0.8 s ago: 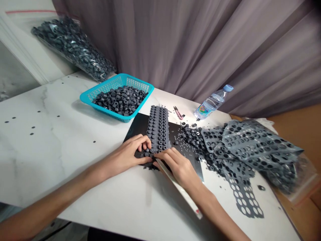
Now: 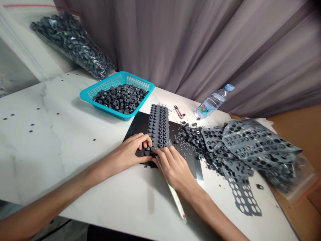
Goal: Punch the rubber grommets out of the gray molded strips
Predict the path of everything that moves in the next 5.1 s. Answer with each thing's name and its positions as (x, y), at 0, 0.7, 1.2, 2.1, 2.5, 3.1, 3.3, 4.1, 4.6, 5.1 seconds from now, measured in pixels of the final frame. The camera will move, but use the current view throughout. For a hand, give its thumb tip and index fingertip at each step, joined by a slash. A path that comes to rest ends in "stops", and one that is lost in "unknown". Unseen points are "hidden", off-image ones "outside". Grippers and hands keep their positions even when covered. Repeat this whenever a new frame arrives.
long white stick tool: (171, 188) (179, 186) (175, 179) (175, 182) (171, 186) (174, 185) (173, 185) (185, 172) (174, 177) (171, 180)
left hand: (151, 156)/(150, 148) (151, 155)/(150, 148) (153, 156)/(151, 149) (146, 155)/(144, 153) (146, 156)/(144, 153) (147, 156)/(145, 153) (146, 156)/(145, 153) (148, 160)/(142, 158) (146, 151)/(146, 150) (147, 152)/(147, 150)
right hand: (155, 159)/(155, 153) (157, 163)/(157, 162) (168, 151)/(167, 144) (149, 163)/(151, 160) (149, 159)/(149, 155) (150, 163)/(151, 160) (149, 162)/(151, 159) (167, 150)/(167, 145) (149, 160)/(153, 156) (149, 157)/(150, 152)

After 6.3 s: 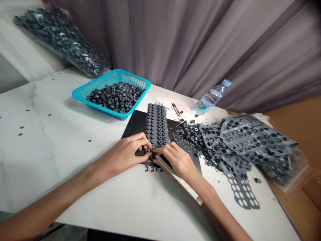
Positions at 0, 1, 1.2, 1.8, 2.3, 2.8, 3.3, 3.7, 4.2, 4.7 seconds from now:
long white stick tool: (179, 179) (181, 185) (178, 189) (185, 175) (180, 179) (184, 163) (178, 179) (175, 183) (193, 163) (176, 173)
left hand: (149, 151)/(150, 151) (148, 156)/(150, 155) (149, 156)/(150, 155) (148, 150)/(151, 149) (148, 153)/(151, 150) (150, 154)/(152, 152) (142, 154)/(145, 153) (145, 154)/(145, 153) (144, 153)/(145, 152) (148, 149)/(148, 149)
right hand: (154, 158)/(156, 153) (157, 161)/(159, 160) (156, 160)/(155, 155) (164, 154)/(166, 150) (156, 158)/(158, 156) (178, 143)/(179, 139) (151, 161)/(154, 159) (150, 159)/(151, 154) (177, 143)/(177, 137) (151, 157)/(155, 155)

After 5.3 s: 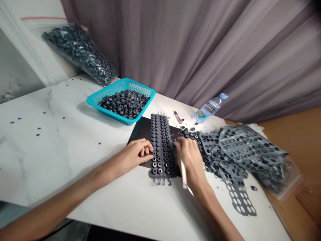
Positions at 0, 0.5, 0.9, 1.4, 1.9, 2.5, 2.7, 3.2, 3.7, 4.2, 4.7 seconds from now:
gray molded grommet strip: (162, 145) (162, 147) (162, 147) (163, 151) (161, 150) (163, 151) (163, 150) (162, 151) (163, 154) (162, 155) (162, 156)
long white stick tool: (183, 166) (185, 180) (182, 183) (195, 169) (178, 178) (194, 166) (185, 178) (179, 184) (201, 165) (184, 178) (180, 175)
right hand: (176, 145)/(177, 142) (162, 163)/(163, 161) (161, 161)/(159, 155) (180, 149)/(180, 142) (158, 159)/(160, 159) (181, 148)/(182, 143) (164, 162)/(165, 160) (161, 158)/(161, 154) (190, 148)/(190, 142) (162, 162)/(164, 161) (172, 150)/(172, 144)

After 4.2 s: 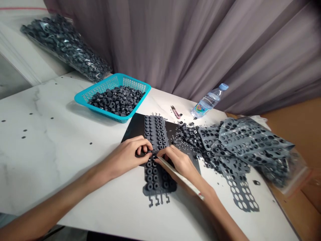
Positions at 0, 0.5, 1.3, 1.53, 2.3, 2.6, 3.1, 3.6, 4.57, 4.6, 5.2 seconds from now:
gray molded grommet strip: (157, 153) (157, 154) (157, 154) (156, 155) (158, 157) (157, 158) (158, 158) (159, 158) (159, 161) stops
long white stick tool: (180, 177) (177, 173) (176, 180) (169, 181) (176, 174) (168, 178) (183, 173) (180, 176) (180, 172) (180, 172) (173, 168)
right hand: (157, 160)/(160, 159) (168, 147)/(168, 141) (152, 160)/(153, 158) (160, 151)/(159, 145) (153, 158)/(155, 157) (156, 152)/(156, 146) (160, 158)/(162, 155) (157, 160)/(158, 153) (157, 158)/(159, 156) (157, 158)/(159, 156) (167, 145)/(166, 139)

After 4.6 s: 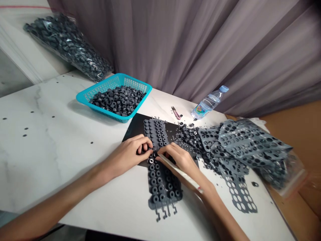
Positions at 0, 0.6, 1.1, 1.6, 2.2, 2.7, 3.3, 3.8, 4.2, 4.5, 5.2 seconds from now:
long white stick tool: (180, 172) (174, 168) (178, 172) (172, 179) (176, 168) (169, 173) (179, 169) (177, 170) (188, 157) (181, 158) (176, 163)
left hand: (150, 150)/(152, 149) (152, 152)/(152, 150) (147, 152)/(148, 151) (147, 152)/(148, 151) (146, 147)/(147, 147) (147, 149)/(148, 147) (152, 150)/(153, 148) (153, 150)/(153, 148) (153, 150)/(153, 148) (152, 144)/(152, 140) (151, 144)/(151, 142)
right hand: (157, 158)/(159, 156) (168, 145)/(167, 140) (154, 159)/(156, 157) (151, 157)/(151, 152) (155, 155)/(155, 152) (153, 150)/(153, 146) (157, 157)/(159, 155) (156, 154)/(157, 149) (179, 139)/(179, 137) (163, 146)/(163, 143) (156, 150)/(158, 148)

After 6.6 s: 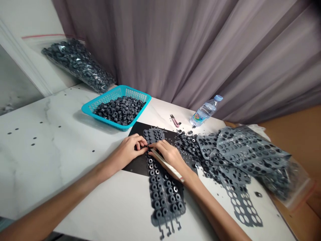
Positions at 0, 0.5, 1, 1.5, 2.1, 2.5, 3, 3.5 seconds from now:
long white stick tool: (168, 165) (183, 155) (172, 163) (182, 151) (168, 154) (167, 155) (164, 159) (173, 154)
right hand: (150, 154)/(150, 150) (171, 141)/(170, 138) (155, 153)/(155, 151) (178, 140)/(177, 139) (151, 147)/(151, 147) (151, 147)/(151, 148) (153, 142)/(151, 139) (157, 146)/(157, 145)

